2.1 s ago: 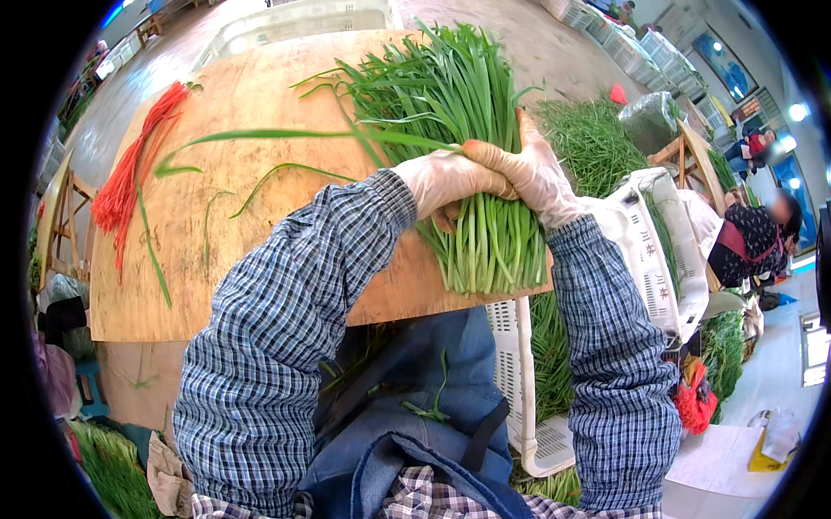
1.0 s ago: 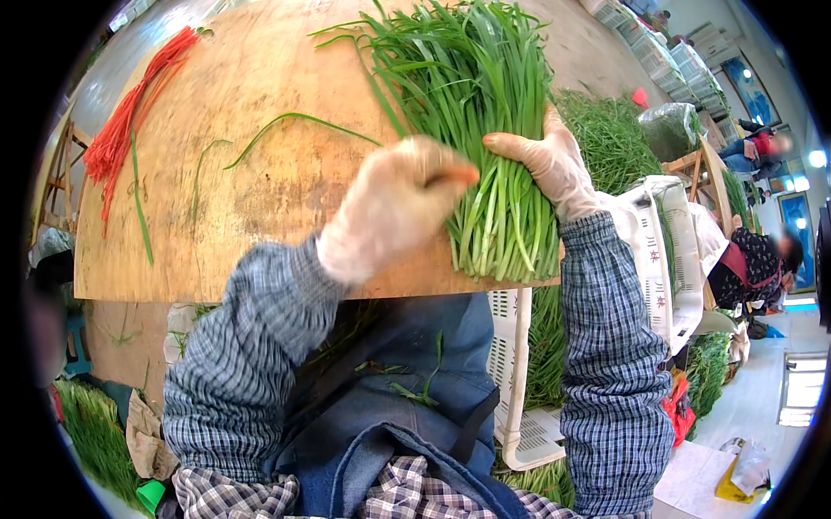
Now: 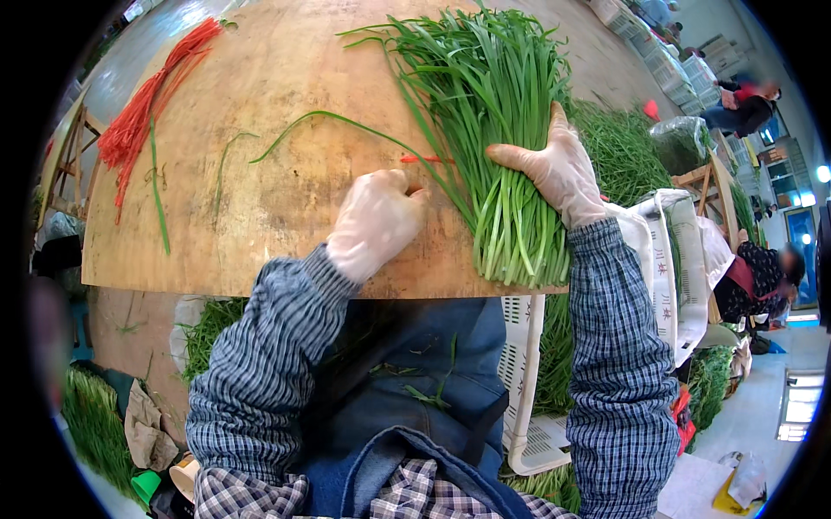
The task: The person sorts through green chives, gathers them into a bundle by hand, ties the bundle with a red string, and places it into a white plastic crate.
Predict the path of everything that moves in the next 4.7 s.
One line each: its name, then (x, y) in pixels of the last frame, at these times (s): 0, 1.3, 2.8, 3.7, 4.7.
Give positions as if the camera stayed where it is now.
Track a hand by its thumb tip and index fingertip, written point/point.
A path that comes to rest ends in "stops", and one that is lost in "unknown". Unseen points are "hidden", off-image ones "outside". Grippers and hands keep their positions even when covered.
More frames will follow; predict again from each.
bundle of green chives: (493, 140) (498, 122) (494, 126) (510, 136) (525, 145)
red string: (425, 160) hidden (439, 161) (456, 142) (602, 181)
left hand: (419, 203)/(419, 194) (404, 159)/(402, 156) (439, 166)/(440, 164) (452, 145)/(455, 144) (444, 147)/(447, 144)
right hand: (495, 154)/(562, 109) (473, 159)/(542, 106) (473, 151)/(543, 106) (558, 101)/(582, 111) (583, 179)/(577, 176)

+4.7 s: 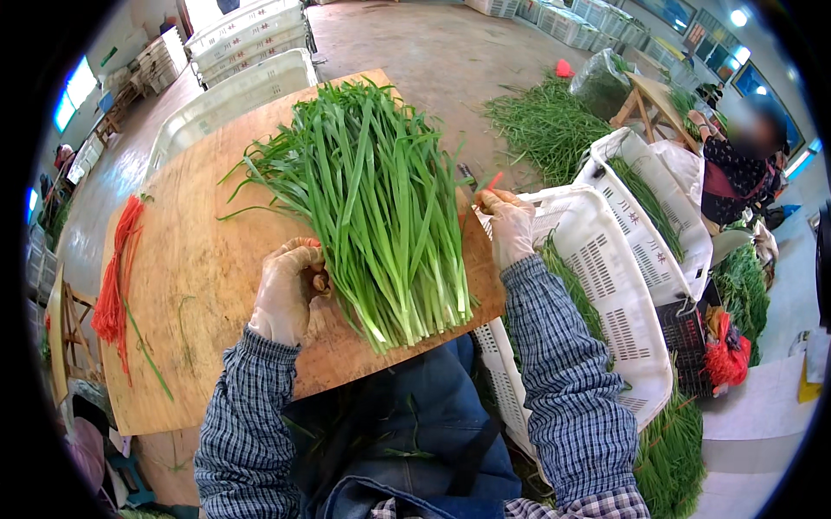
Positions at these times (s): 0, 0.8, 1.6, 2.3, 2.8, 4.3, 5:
bundle of green chives: (377, 214) (377, 214) (334, 219) (324, 206) (308, 219) (307, 222) (315, 223)
red string: (487, 191) (451, 177) (337, 238) (295, 224) (283, 244) (287, 243) (294, 240)
left hand: (315, 252)/(316, 248) (311, 236)/(307, 246) (307, 232)/(297, 234) (311, 235)/(306, 238) (280, 249)/(284, 246) (279, 240)/(286, 234) (286, 243)/(288, 243)
right hand: (481, 194)/(477, 193) (449, 189)/(444, 187) (341, 248)/(339, 242) (296, 237)/(298, 234) (286, 245)/(294, 241) (294, 245)/(303, 240) (292, 243)/(300, 238)

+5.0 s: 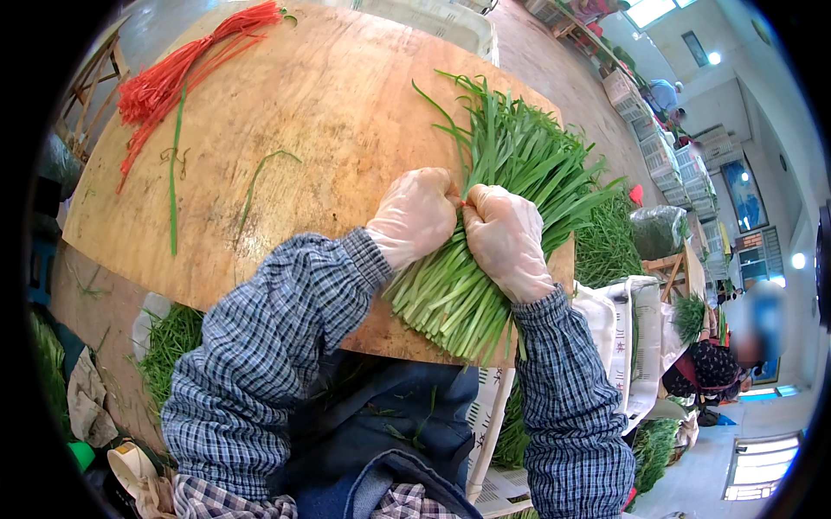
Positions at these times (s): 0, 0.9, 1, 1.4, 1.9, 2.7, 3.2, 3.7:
bundle of green chives: (493, 208) (508, 238) (510, 241) (502, 240) (502, 230) (489, 211) (610, 188) (610, 181)
red string: (464, 204) (520, 252) (517, 257) (509, 253) (504, 250) (491, 234) (556, 270) (537, 251)
left hand: (450, 198)/(446, 197) (511, 214)/(511, 222) (506, 214)/(504, 226) (490, 207)/(493, 215) (484, 203)/(485, 207) (459, 190)/(457, 192) (540, 195)/(534, 192) (511, 221)/(527, 206)
right hand: (468, 208)/(472, 208) (538, 233)/(555, 200) (551, 264)/(558, 246) (477, 315)/(473, 311) (540, 250)/(542, 260) (550, 190)/(535, 190) (694, 170)/(674, 148) (687, 185)/(689, 174)

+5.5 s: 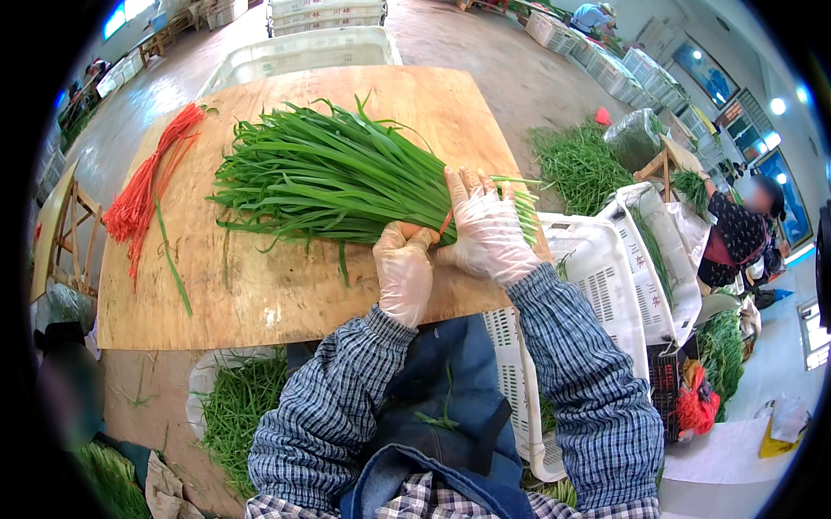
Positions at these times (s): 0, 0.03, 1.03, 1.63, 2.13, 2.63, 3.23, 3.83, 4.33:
bundle of green chives: (370, 184) (370, 185) (367, 195) (379, 199) (370, 194) (359, 163) (357, 187) (339, 193) (390, 204)
red string: (447, 221) (445, 222) (438, 235) (444, 235) (449, 226) (453, 218) (445, 229) (392, 217) (344, 206)
left hand: (429, 231)/(431, 233) (427, 232)/(431, 234) (423, 247)/(424, 253) (437, 243)/(433, 246) (433, 261)/(436, 260) (450, 238)/(450, 247) (442, 249)/(444, 262) (440, 189)/(429, 187) (424, 263)/(454, 184)
right hand: (435, 257)/(457, 169) (433, 254)/(457, 169) (433, 262)/(453, 179) (432, 245)/(457, 193) (431, 241)/(458, 194) (455, 212)/(468, 167) (452, 230)/(463, 183) (417, 250)/(440, 188) (521, 341)/(540, 315)

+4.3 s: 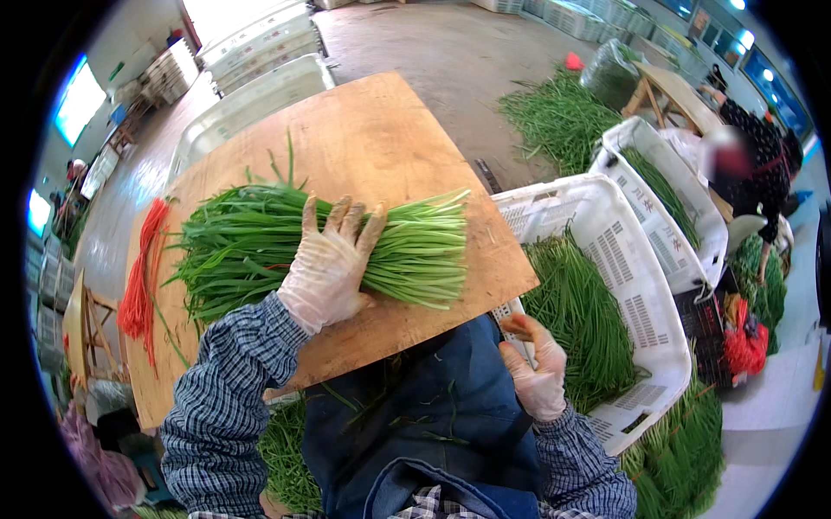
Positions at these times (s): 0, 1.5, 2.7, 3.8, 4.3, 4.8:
bundle of green chives: (318, 249) (621, 360) outside outside hidden hidden
red string: (275, 267) (652, 324) outside outside hidden hidden
left hand: (374, 293)/(375, 206) (540, 394)/(553, 335) (484, 247)/(491, 241) (472, 239)/(484, 220) (375, 388)/(381, 378) (164, 349)/(161, 349)
right hand: (499, 349)/(516, 316) (668, 370)/(648, 333) outside outside (565, 414)/(572, 399) (426, 400)/(424, 384)

